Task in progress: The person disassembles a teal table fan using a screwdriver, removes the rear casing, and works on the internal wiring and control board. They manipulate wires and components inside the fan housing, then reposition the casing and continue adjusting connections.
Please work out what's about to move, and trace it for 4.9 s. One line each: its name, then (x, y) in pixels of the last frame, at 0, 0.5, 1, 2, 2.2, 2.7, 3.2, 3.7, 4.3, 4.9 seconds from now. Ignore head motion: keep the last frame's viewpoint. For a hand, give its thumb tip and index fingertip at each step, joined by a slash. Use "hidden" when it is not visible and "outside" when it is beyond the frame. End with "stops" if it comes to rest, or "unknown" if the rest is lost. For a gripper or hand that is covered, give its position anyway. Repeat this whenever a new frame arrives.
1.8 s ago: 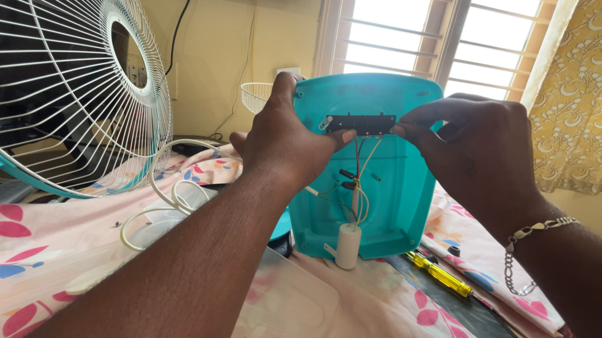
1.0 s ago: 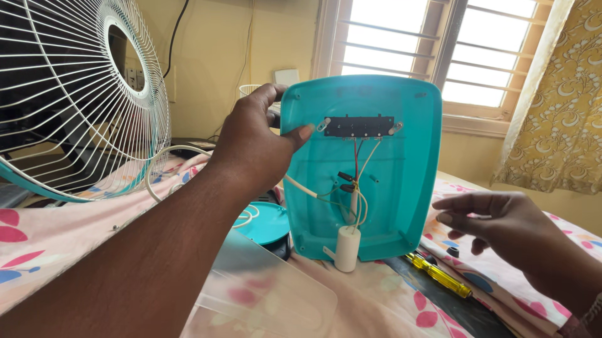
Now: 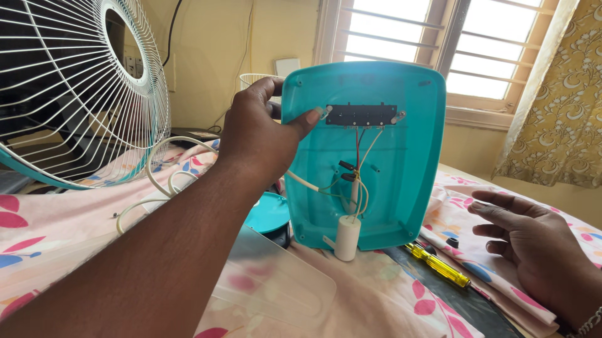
teal table fan body: (363, 157) (361, 157) (361, 158) (363, 157) (363, 157) (363, 157) (364, 162) (365, 160) (384, 136) (417, 136)
white power cord with plug: (169, 191) (169, 191) (169, 191) (169, 191) (169, 191) (169, 191) (169, 191) (169, 191) (193, 205) (196, 177)
left hand: (316, 114)/(293, 91) (313, 116)/(290, 94) (320, 116)/(290, 92) (315, 111)/(292, 91) (304, 113)/(282, 90) (248, 141)/(263, 177) (310, 194)/(306, 191) (313, 188)/(293, 179) (327, 145)/(314, 149) (343, 135)/(337, 131)
right hand: (487, 208)/(476, 202) (480, 205)/(469, 199) (480, 208)/(468, 202) (478, 212)/(466, 206) (475, 213)/(464, 207) (460, 196)/(450, 181) (493, 214)/(476, 197) (489, 224)/(481, 214) (485, 228)/(476, 218) (459, 197)/(455, 203)

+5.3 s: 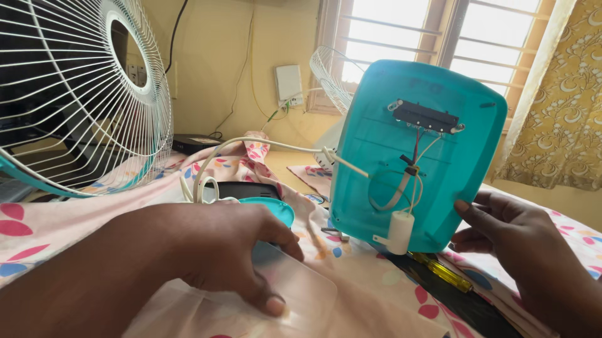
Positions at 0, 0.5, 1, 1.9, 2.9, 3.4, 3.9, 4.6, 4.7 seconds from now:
teal table fan body: (416, 158) (416, 157) (412, 157) (416, 154) (413, 160) (413, 160) (409, 160) (389, 166) (394, 167)
yellow screwdriver: (438, 270) (438, 270) (438, 270) (438, 270) (424, 267) (423, 268) (474, 224) (493, 168) (481, 177)
clear plastic fan blade: (268, 282) (219, 187) (201, 197) stops
round white plastic cap: (99, 275) (99, 275) (99, 275) (30, 294) (45, 282) stops
white power cord with plug: (199, 186) (223, 117) (198, 173) stops
left hand: (270, 303)/(289, 256) (264, 169)/(267, 173) (224, 187)/(260, 191) (132, 219)/(135, 183) (142, 242)/(140, 230) (130, 149)/(152, 163) (355, 136)/(329, 110) (325, 139)/(319, 128) (330, 140)/(318, 134)
right hand: (462, 204)/(454, 209) (462, 207)/(459, 207) (461, 209)/(459, 209) (466, 206)/(461, 209) (441, 284)/(443, 273) (441, 283)/(436, 265) (514, 230)/(500, 219) (510, 163)/(496, 175) (500, 173)/(481, 186)

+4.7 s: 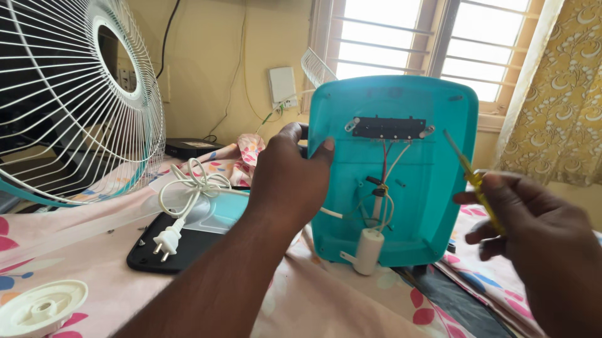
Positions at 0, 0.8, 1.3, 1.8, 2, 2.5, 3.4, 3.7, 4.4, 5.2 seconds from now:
teal table fan body: (390, 172) (392, 175) (394, 175) (394, 176) (393, 178) (393, 175) (403, 170) stops
yellow screwdriver: (476, 182) (494, 156) (475, 161) (486, 159) (481, 159) (469, 166) (487, 183) (489, 173) (471, 166) (483, 170)
left hand: (325, 147)/(314, 141) (328, 155)/(319, 135) (333, 155)/(321, 131) (333, 157)/(320, 131) (334, 158)/(318, 131) (342, 161)/(317, 130) (424, 168)/(394, 137) (506, 191)/(480, 246) (497, 168)/(505, 189) (500, 178)/(518, 200)
right hand: (494, 178)/(477, 190) (488, 164)/(503, 157) (485, 170)/(497, 170) (480, 163)/(494, 160) (480, 162)/(494, 158) (465, 178)/(487, 169) (468, 168)/(483, 169) (487, 153)/(480, 177) (492, 152)/(460, 168) (482, 151)/(458, 168)

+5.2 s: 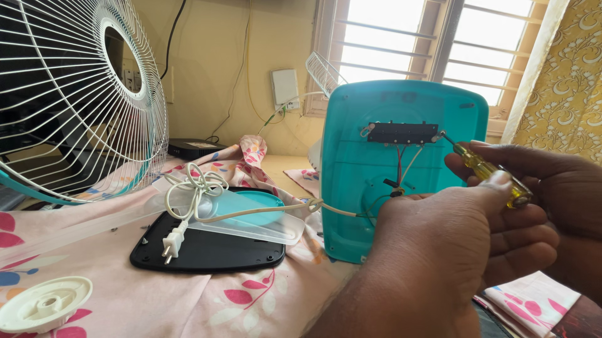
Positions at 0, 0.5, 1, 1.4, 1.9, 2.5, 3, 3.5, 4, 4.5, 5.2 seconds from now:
yellow screwdriver: (483, 170) (471, 169) (472, 168) (462, 164) (466, 177) (466, 160) (469, 154) (461, 151) (465, 157) (468, 152) (479, 167)
left hand: (501, 178)/(518, 200) (510, 175)/(469, 194) (468, 168)/(510, 218) (494, 168)/(496, 201) (464, 176)/(505, 211) (491, 164)/(506, 188) (501, 138)/(520, 190) (492, 153)/(501, 182) (474, 156)/(523, 189) (513, 167)/(520, 195) (475, 178)/(509, 201)
right hand: (483, 150)/(459, 168) (463, 157)/(427, 191) (482, 159)/(450, 172) (486, 157)/(449, 203) (467, 160)/(437, 180) (477, 150)/(446, 182) (477, 150)/(459, 179) (491, 149)/(484, 179) (487, 157)/(508, 184) (484, 150)/(459, 178) (488, 157)/(456, 177)

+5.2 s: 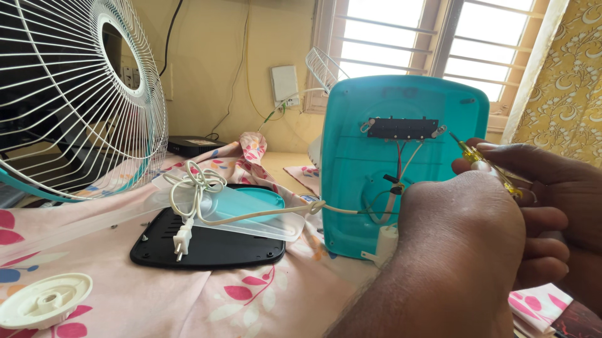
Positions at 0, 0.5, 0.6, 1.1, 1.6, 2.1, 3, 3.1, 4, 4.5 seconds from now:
yellow screwdriver: (480, 162) (474, 160) (473, 156) (469, 150) (479, 155) (479, 142) (504, 150) (505, 148) (481, 156) (486, 169)
left hand: (476, 173)/(510, 196) (481, 169)/(507, 200) (485, 165)/(514, 189) (486, 155)/(511, 177) (522, 148)/(527, 186) (377, 92)/(332, 66) (335, 167)/(332, 140) (335, 167)/(334, 141) (332, 171)/(332, 141) (328, 175)/(324, 147)
right hand: (489, 152)/(457, 172) (485, 153)/(454, 172) (479, 145)/(448, 169) (487, 145)/(476, 175) (482, 142)/(461, 175) (492, 154)/(492, 140) (477, 154)/(479, 135) (475, 153)/(475, 132) (478, 142)/(466, 155) (478, 153)/(456, 165)

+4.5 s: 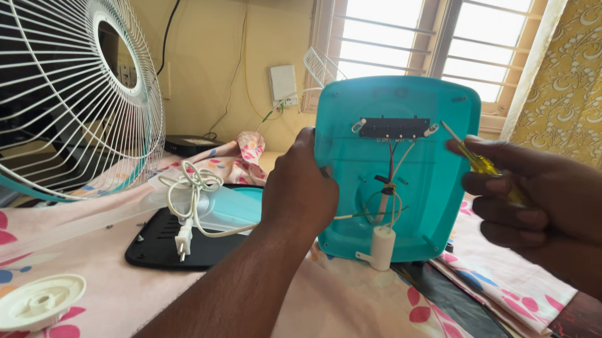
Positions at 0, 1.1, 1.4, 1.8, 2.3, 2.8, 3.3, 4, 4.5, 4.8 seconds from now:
yellow screwdriver: (483, 166) (488, 133) (449, 133) (466, 149) (456, 147) (453, 139) (450, 130) (449, 131) (451, 139) (453, 147)
left hand: (324, 172)/(320, 144) (327, 170)/(325, 141) (327, 169)/(327, 138) (324, 170)/(321, 138) (324, 170)/(321, 144) (321, 172)/(309, 139) (320, 173)/(312, 145) (321, 174)/(316, 146) (321, 174)/(317, 143) (319, 174)/(310, 144)
right hand: (475, 150)/(453, 162) (467, 139)/(477, 134) (468, 135)/(474, 150) (468, 141)/(456, 155) (474, 144)/(439, 137) (467, 151)/(473, 149) (468, 142)/(470, 137) (464, 137)/(469, 136) (464, 135)/(451, 146) (465, 136)/(427, 137)

